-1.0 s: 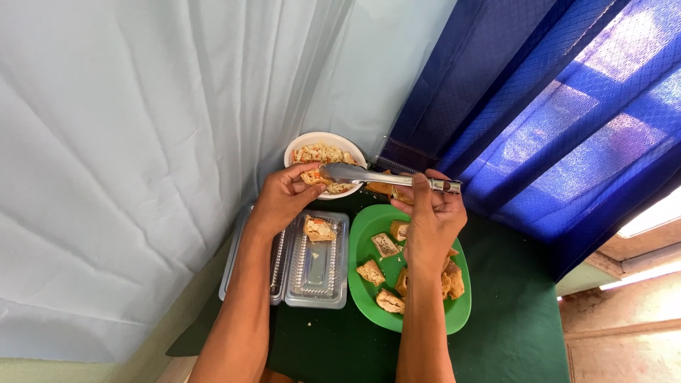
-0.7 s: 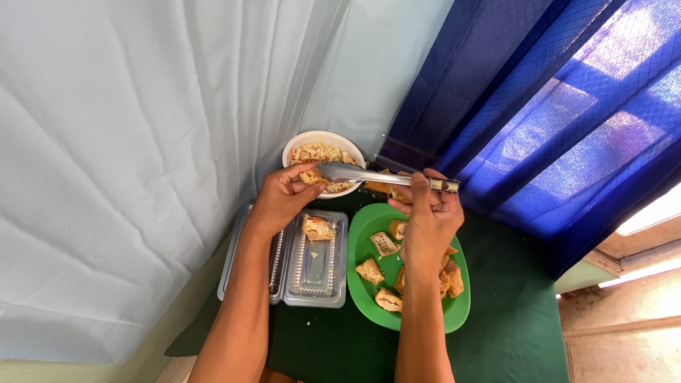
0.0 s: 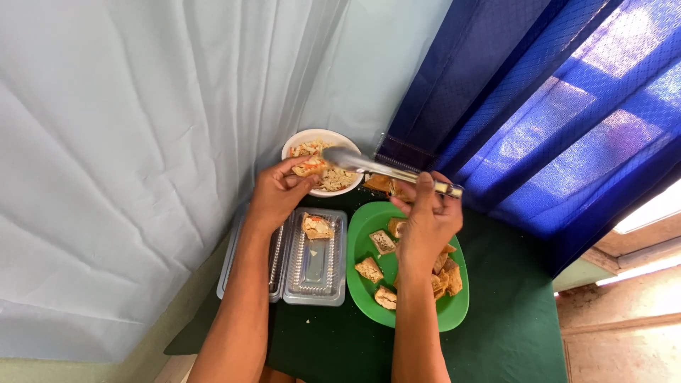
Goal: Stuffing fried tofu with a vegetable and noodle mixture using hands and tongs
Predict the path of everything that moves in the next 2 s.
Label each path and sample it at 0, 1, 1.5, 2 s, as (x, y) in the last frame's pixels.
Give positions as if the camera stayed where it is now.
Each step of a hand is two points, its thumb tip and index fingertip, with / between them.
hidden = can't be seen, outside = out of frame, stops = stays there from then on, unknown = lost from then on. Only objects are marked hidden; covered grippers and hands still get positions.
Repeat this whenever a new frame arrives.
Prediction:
right hand: (427, 174)/(435, 173) (419, 172)/(435, 170) (406, 175)/(419, 172) (408, 176)/(422, 171)

